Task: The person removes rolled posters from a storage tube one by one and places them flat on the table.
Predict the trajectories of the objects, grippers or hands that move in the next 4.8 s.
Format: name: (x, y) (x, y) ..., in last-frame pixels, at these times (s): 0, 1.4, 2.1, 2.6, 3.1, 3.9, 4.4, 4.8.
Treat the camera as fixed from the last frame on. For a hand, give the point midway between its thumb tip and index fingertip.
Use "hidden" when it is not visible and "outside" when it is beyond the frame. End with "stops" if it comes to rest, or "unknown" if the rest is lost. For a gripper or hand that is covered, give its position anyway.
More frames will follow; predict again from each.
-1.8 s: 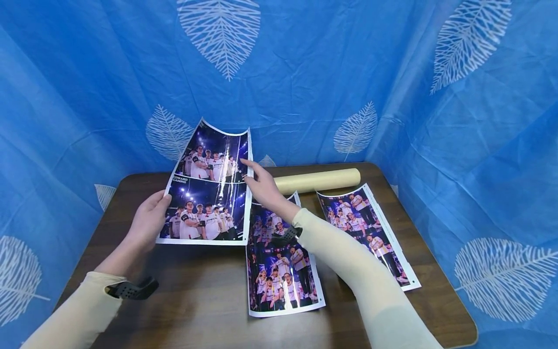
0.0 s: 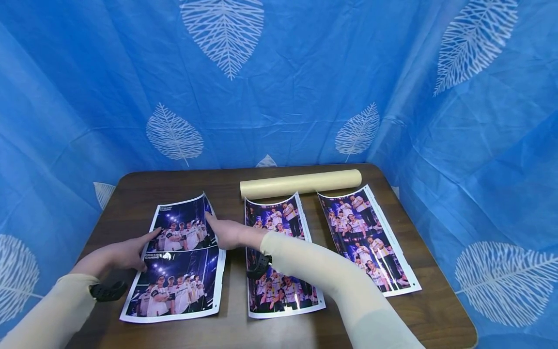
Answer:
left hand: (154, 249) (154, 249) (157, 245) (159, 240) stops
right hand: (214, 227) (228, 248) (224, 240) (222, 233) (222, 233) unknown

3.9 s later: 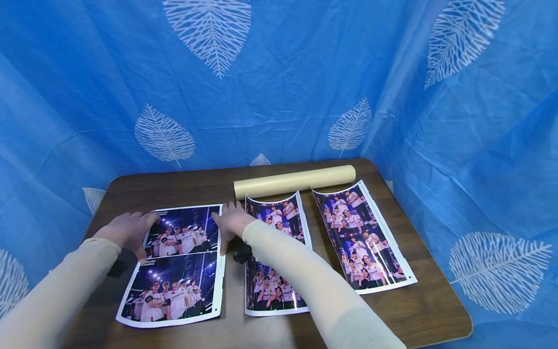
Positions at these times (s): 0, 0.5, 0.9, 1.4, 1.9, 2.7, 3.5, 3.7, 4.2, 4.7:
left hand: (155, 243) (155, 243) (154, 245) (151, 262) (148, 285) (148, 288) (149, 287) (149, 287) (150, 275) (152, 262)

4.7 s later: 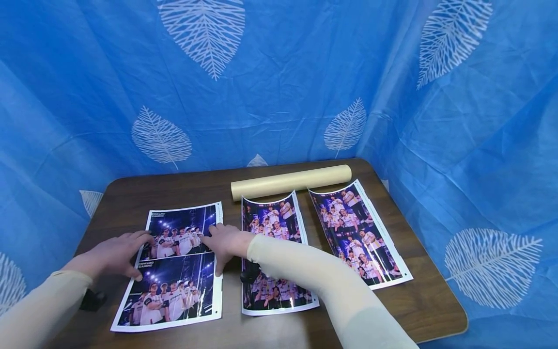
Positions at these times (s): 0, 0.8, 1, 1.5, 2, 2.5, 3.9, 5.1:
left hand: (150, 263) (151, 255) (150, 254) (149, 252) (150, 249) stops
right hand: (207, 259) (213, 236) stops

